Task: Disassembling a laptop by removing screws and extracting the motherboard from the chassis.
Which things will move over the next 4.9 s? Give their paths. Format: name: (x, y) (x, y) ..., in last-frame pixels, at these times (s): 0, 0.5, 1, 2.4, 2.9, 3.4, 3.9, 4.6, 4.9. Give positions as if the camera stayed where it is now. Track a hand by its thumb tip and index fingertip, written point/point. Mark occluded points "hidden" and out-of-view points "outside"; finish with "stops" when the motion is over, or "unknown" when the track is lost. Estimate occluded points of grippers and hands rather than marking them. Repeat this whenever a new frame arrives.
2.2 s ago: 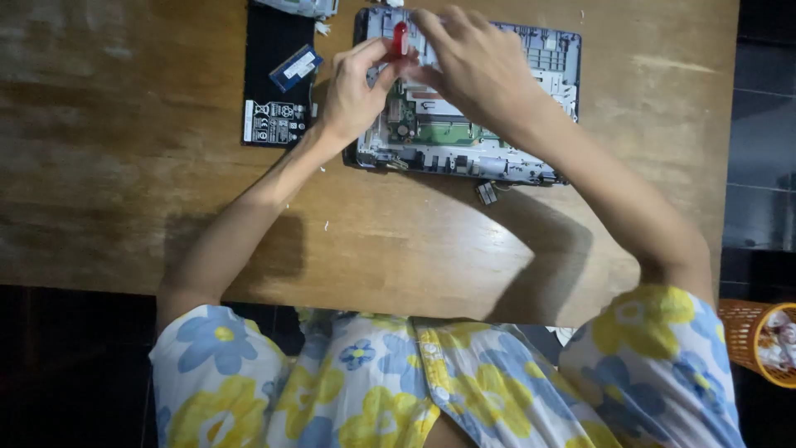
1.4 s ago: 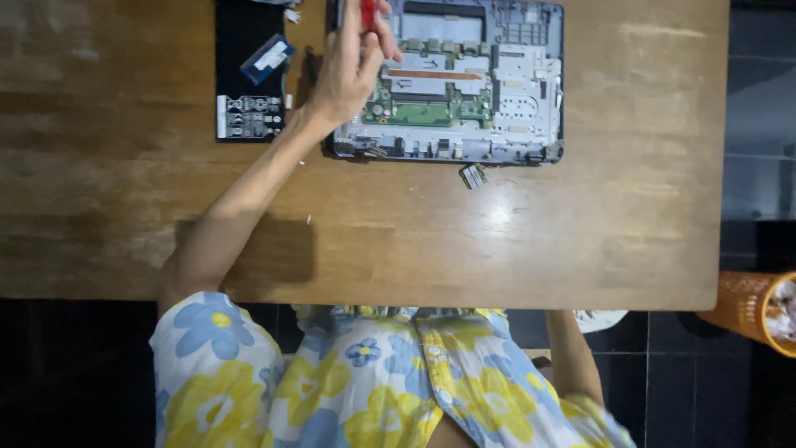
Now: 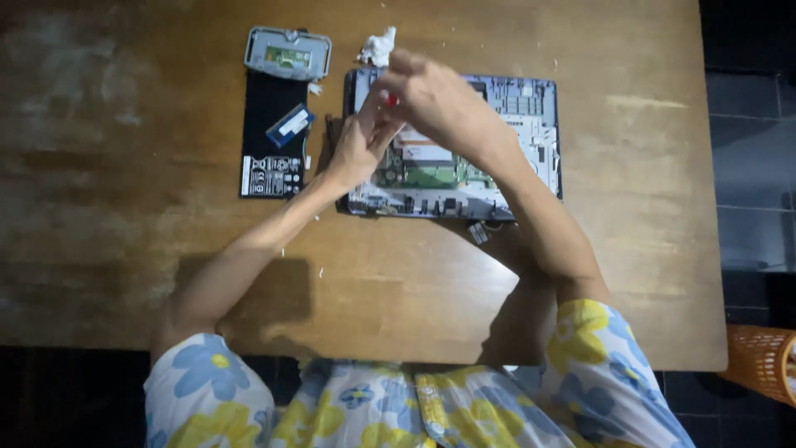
left hand: (399, 119)/(389, 82) (395, 123)/(400, 121) (395, 123)/(395, 112) (398, 130)/(388, 117) (397, 130)/(397, 125) (397, 133)/(389, 117) (397, 132)/(393, 126) stops
right hand: (379, 108)/(378, 97) (401, 112)/(397, 102) (386, 110)/(402, 111) (373, 104)/(409, 106) (384, 109)/(408, 111) (369, 106)/(390, 101) (377, 110)/(400, 107) (377, 124)/(392, 97) (377, 128)/(389, 100)

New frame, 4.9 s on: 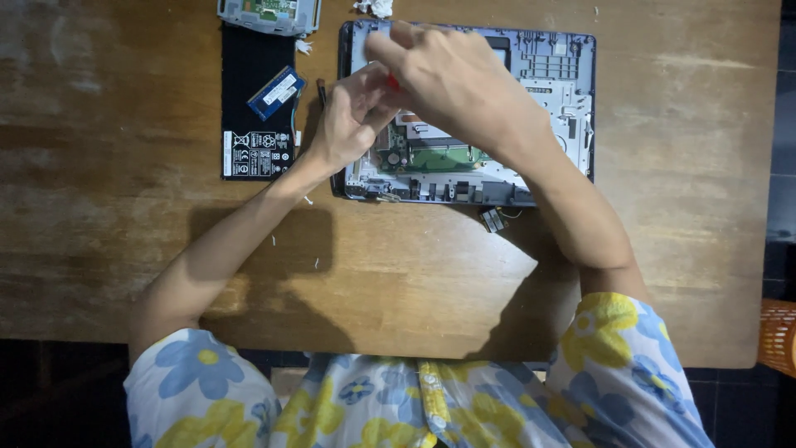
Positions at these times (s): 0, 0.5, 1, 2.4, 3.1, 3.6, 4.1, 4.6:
red-handled screwdriver: (393, 83) (396, 80) (429, 68) (507, 113) (504, 100) (501, 108) (500, 105) (496, 120)
left hand: (397, 103)/(403, 99) (397, 101)/(395, 104) (380, 74)/(410, 64) (454, 113)/(450, 92) (448, 109)/(453, 102) (471, 112)/(474, 107) (470, 97)/(468, 104) (467, 112)/(469, 120)
right hand: (380, 98)/(395, 63) (379, 71)/(418, 76) (431, 55)/(439, 53) (509, 107)/(514, 79) (499, 107)/(507, 94) (493, 111)/(496, 103) (499, 102)/(500, 104) (488, 125)/(493, 118)

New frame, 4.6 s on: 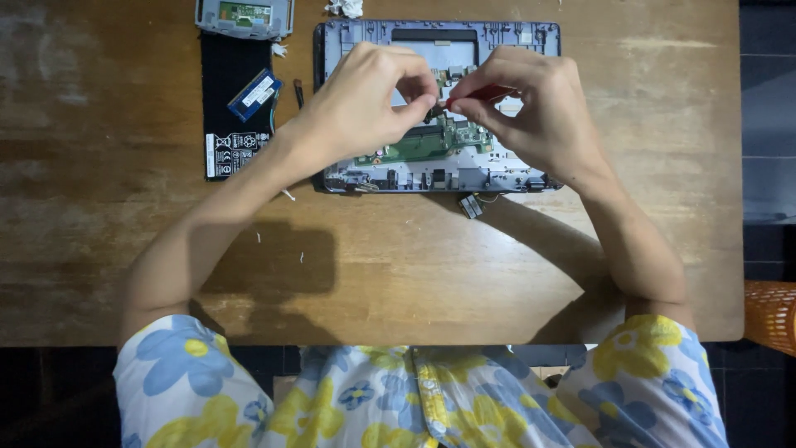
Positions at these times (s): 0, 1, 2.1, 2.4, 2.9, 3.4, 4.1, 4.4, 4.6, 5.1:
red-handled screwdriver: (458, 102) (481, 72) (487, 59) (491, 57) (468, 70) (447, 76) (435, 79) (428, 76) (428, 75) (433, 80)
left hand: (431, 97)/(434, 106) (417, 84)/(421, 82) (419, 74)/(423, 68) (421, 72)/(421, 66) (445, 167)/(438, 123) (447, 179)/(432, 122) (450, 185)/(433, 121) stops
right hand: (449, 106)/(452, 99) (472, 72)/(480, 67) (482, 55)/(492, 50) (485, 49)/(496, 46) (470, 66)/(464, 64) (446, 72)/(446, 73) (434, 73)/(449, 77) (434, 51)/(448, 67) (425, 72)/(450, 56) (431, 85)/(451, 52)

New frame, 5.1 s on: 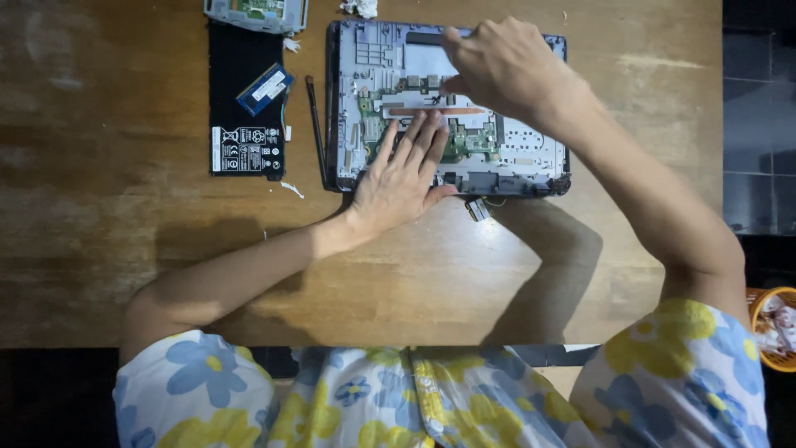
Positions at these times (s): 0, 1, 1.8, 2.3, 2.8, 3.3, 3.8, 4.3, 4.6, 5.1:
right hand: (445, 90)/(467, 58) (433, 64)/(457, 42) (432, 60)/(443, 55) (436, 69)/(470, 64) (446, 80)/(451, 62) (453, 58)/(449, 68) (443, 75)/(466, 66) (432, 64)/(462, 64) (437, 68)/(457, 72) (433, 59)/(455, 49)

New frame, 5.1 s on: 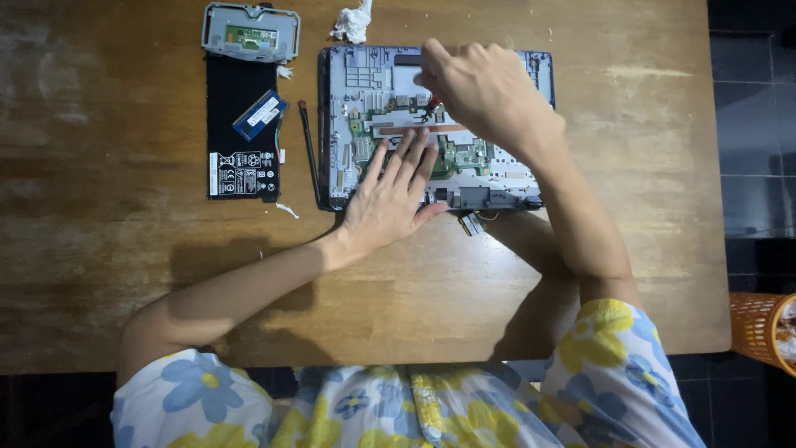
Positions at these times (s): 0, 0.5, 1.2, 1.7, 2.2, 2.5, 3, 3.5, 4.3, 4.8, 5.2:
red-handled screwdriver: (435, 101) (438, 102) (434, 103) (435, 99) (459, 82) (462, 86) (455, 84) (455, 93) (435, 123) (430, 127) (428, 130)
left hand: (452, 209)/(435, 141) (452, 210)/(436, 142) (453, 209)/(436, 142) (452, 210)/(436, 142) (403, 129)/(402, 119) (412, 120)/(421, 110) (416, 128)/(420, 116) (419, 127)/(424, 109) (421, 135)/(419, 122) (417, 132)/(420, 129) (422, 141)/(421, 132)
right hand: (419, 81)/(440, 70) (431, 94)/(429, 89) (425, 106)/(442, 88) (436, 76)/(451, 93) (451, 59)/(463, 76) (458, 46)/(466, 71) (456, 91)/(457, 74) (453, 98)/(454, 89) (424, 120)/(437, 117) (422, 124)/(432, 120) (420, 128)/(435, 123)

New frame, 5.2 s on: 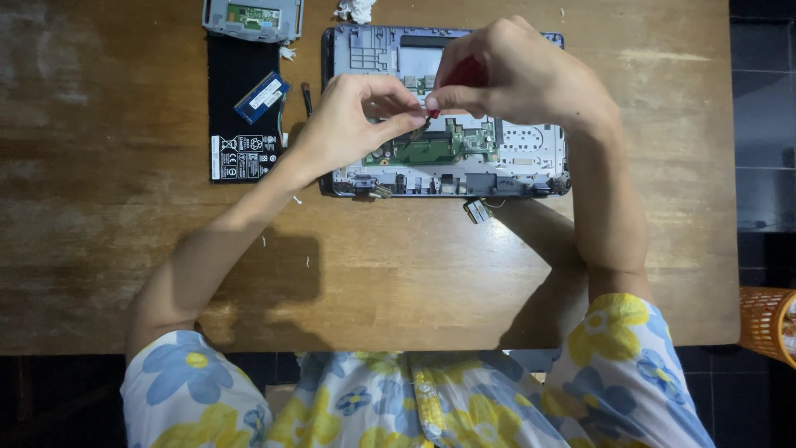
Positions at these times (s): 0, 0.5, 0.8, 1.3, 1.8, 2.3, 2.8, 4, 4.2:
red-handled screwdriver: (434, 111) (444, 99) (465, 56) (466, 49) (462, 55) (464, 59) (458, 68) (423, 88) (422, 87)
left hand: (427, 122)/(426, 113) (410, 100)/(415, 91) (396, 79)/(407, 70) (399, 82)/(407, 76) (402, 86)/(409, 82) (404, 86)/(411, 88) (410, 101)/(415, 86) (393, 118)/(397, 77) (393, 118)/(398, 81)
right hand: (426, 108)/(441, 103) (434, 100)/(443, 96) (455, 52)/(467, 49) (459, 42)/(473, 42) (451, 51)/(467, 52) (458, 63)/(474, 55) (456, 65)/(471, 63) (419, 88)/(429, 89) (421, 87)/(430, 92)

